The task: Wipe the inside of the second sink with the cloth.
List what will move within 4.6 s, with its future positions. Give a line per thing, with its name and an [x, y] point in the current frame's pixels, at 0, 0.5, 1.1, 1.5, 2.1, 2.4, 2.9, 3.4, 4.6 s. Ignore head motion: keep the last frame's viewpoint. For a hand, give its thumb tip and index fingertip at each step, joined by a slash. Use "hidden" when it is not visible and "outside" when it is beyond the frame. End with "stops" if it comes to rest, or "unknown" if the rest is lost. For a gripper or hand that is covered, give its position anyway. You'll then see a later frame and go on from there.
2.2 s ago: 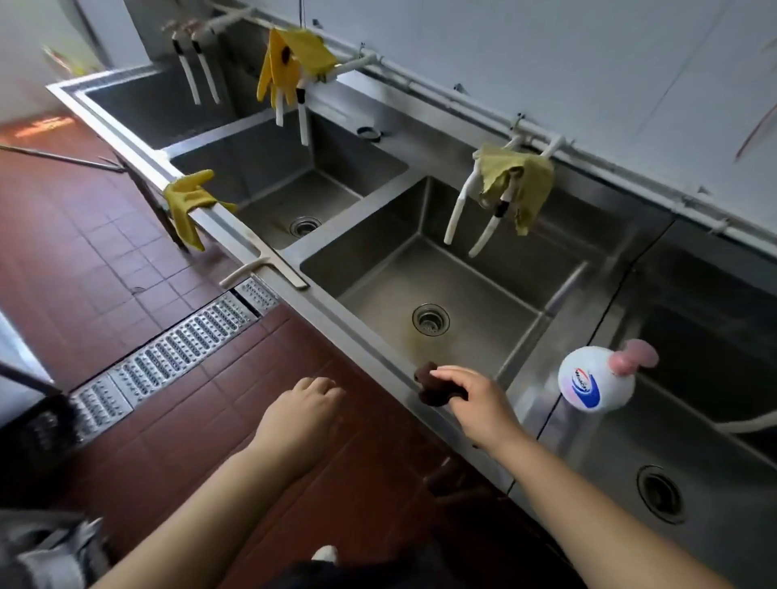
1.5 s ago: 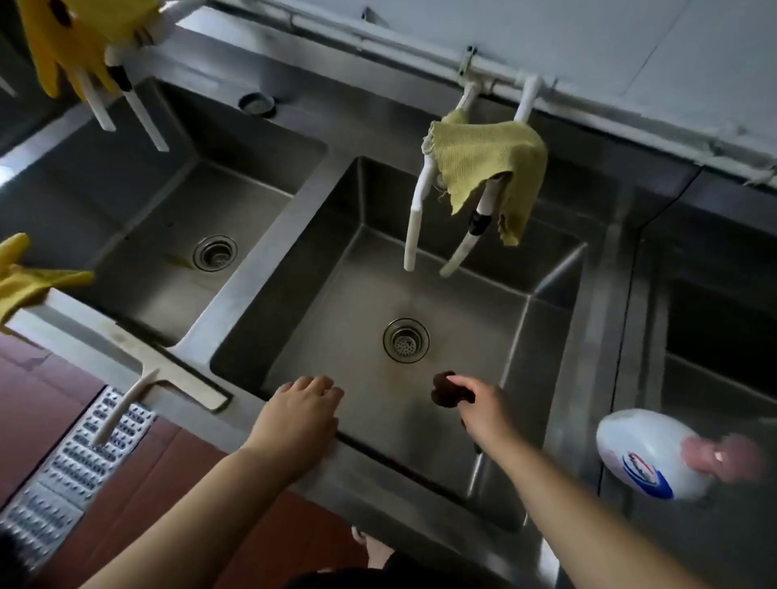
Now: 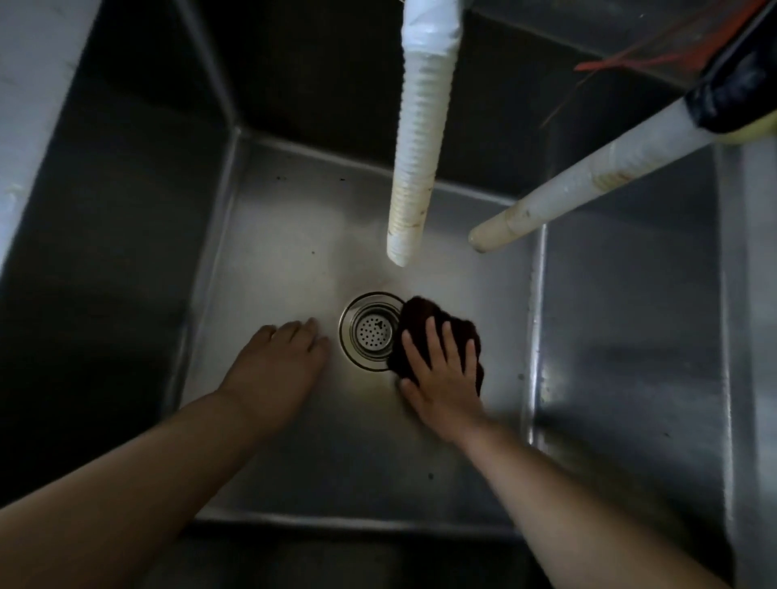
dark brown cloth: [435, 342] [493, 337] [521, 219] [506, 363] [515, 332] [574, 204] [545, 382] [583, 429] [478, 425]
left hand: [278, 412]/[306, 356] [288, 411]/[319, 354] [302, 389]/[310, 358] [270, 422]/[303, 366] [259, 423]/[286, 370] [290, 407]/[313, 354] [256, 439]/[286, 379] [211, 494]/[251, 421] [123, 334]/[118, 292]
right hand: [401, 377]/[409, 328] [454, 356]/[481, 314] [481, 242]/[503, 211] [458, 383]/[494, 343] [522, 368]/[500, 331] [544, 236]/[545, 223] [535, 423]/[526, 385] [581, 458]/[561, 414] [475, 491]/[452, 423]

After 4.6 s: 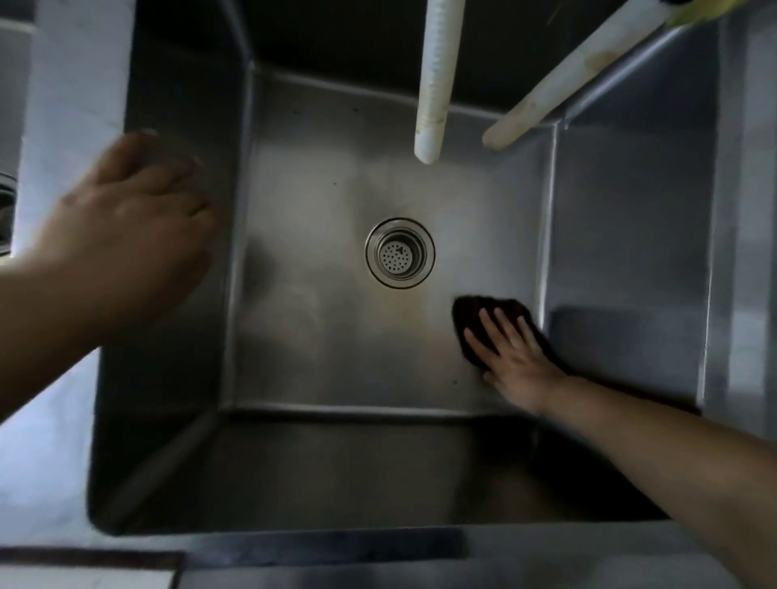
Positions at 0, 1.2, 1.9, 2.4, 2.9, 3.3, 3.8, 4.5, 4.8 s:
dark brown cloth: [492, 328] [453, 378] [339, 407] [353, 431] [388, 342] [336, 253] [343, 234] [443, 124] [351, 139]
left hand: [206, 244]/[189, 216] [192, 213]/[169, 222] [170, 212]/[162, 221] [177, 220]/[160, 231] [182, 219]/[169, 230] [183, 219]/[176, 233] [177, 220]/[175, 237] [192, 216]/[190, 233] [193, 217]/[187, 233]
right hand: [491, 381]/[469, 328] [471, 402]/[438, 393] [349, 421]/[317, 403] [371, 441]/[341, 422] [387, 379]/[360, 354] [324, 287]/[307, 253] [344, 267]/[327, 237] [411, 137]/[440, 104] [337, 176]/[333, 136]

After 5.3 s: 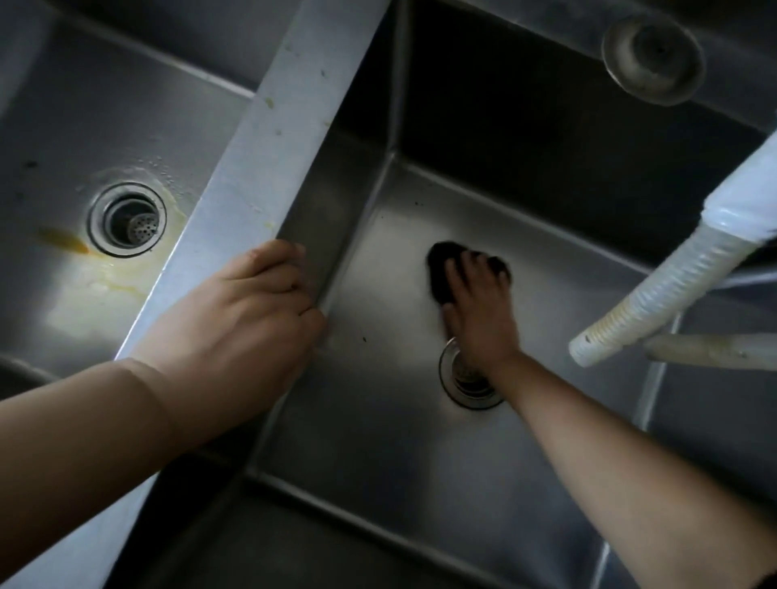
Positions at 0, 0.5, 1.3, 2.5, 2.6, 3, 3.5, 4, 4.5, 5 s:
dark brown cloth: [464, 271] [418, 184] [403, 217] [310, 451] [340, 418] [430, 301] [334, 486] [432, 384] [424, 437] [429, 525]
left hand: [304, 325]/[292, 340] [309, 322]/[290, 337] [315, 319]/[288, 336] [295, 329]/[278, 346] [294, 328]/[276, 343] [298, 323]/[278, 336] [291, 324]/[269, 335] [295, 322]/[269, 334] [303, 323]/[270, 329] [309, 332]/[273, 329]
right hand: [448, 306]/[452, 268] [394, 203]/[407, 161] [391, 245]/[386, 212] [324, 496]/[296, 478] [353, 454]/[324, 436] [409, 346]/[400, 299] [352, 525]/[314, 514] [447, 407]/[425, 392] [448, 463]/[417, 446] [455, 566]/[415, 557]

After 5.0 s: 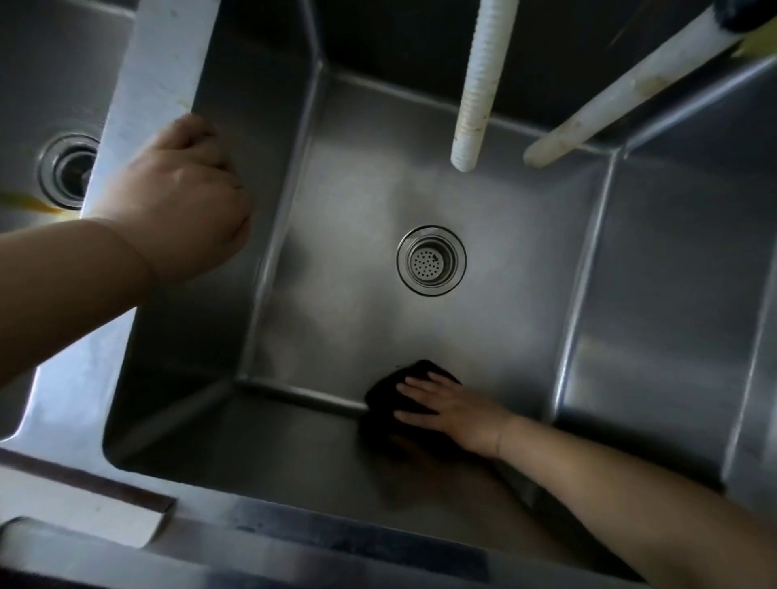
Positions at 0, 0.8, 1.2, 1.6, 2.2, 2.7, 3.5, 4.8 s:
dark brown cloth: [407, 392] [473, 331] [502, 225] [441, 248] [428, 259] [502, 246] [430, 331] [384, 325]
left hand: [245, 197]/[219, 207] [356, 291]/[371, 267] [385, 300]/[419, 252] [390, 296]/[414, 254] [384, 313]/[413, 255] [388, 312]/[413, 239] [387, 303]/[409, 233] [338, 278]/[337, 209]
right hand: [433, 420]/[396, 416] [481, 375]/[453, 328] [489, 259]/[484, 217] [432, 273]/[430, 266] [415, 269]/[417, 267] [511, 256]/[501, 221] [433, 369]/[413, 334] [389, 360]/[370, 322]

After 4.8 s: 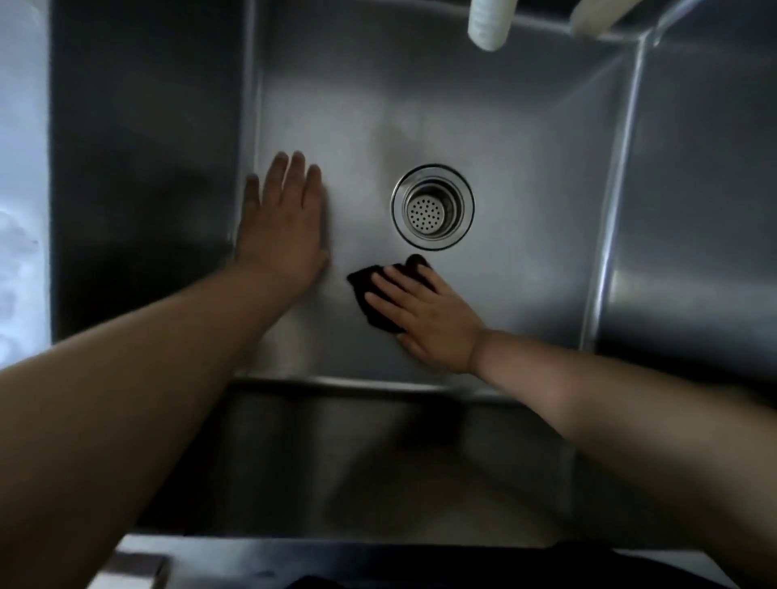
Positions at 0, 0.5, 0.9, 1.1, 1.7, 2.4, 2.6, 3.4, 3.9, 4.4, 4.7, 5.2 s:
dark brown cloth: [388, 293] [437, 340] [539, 241] [536, 328] [327, 442] [581, 402] [529, 403] [341, 231] [506, 47] outside [322, 37] [576, 143]
left hand: [326, 245]/[310, 158] [325, 254]/[316, 182] [344, 273]/[345, 206] [340, 277]/[340, 205] [318, 303]/[313, 235] [351, 285]/[350, 221] [357, 280]/[355, 215] [271, 242]/[262, 193] [275, 268]/[251, 192] [279, 242]/[258, 184] [282, 225]/[273, 185] [281, 241]/[278, 186]
right hand: [400, 331]/[372, 292] [467, 361]/[427, 347] [553, 272]/[532, 227] [561, 350]/[531, 316] [347, 450]/[324, 429] [587, 400]/[563, 387] [537, 407]/[518, 388] [351, 273]/[328, 242] [468, 61]/[510, 15] [289, 42]/outside [330, 89]/[310, 46] [539, 165]/[561, 136]

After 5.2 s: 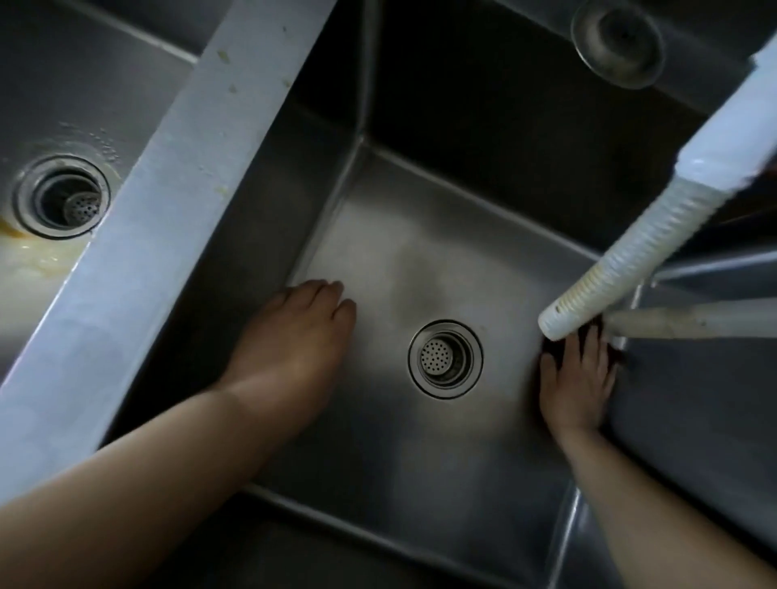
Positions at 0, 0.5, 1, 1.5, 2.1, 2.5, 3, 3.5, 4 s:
dark brown cloth: [580, 349] [442, 434] [282, 380] [339, 464] [35, 488] outside outside [148, 31] outside
left hand: [311, 376]/[326, 326] [187, 338]/[223, 262] [155, 341]/[196, 252] [142, 349]/[193, 261] outside unknown
right hand: [547, 358]/[568, 335] [419, 474]/[422, 420] [268, 424]/[253, 381] [341, 501]/[318, 478] [94, 569]/[6, 478] outside [131, 49]/outside [74, 57]/[105, 74] outside

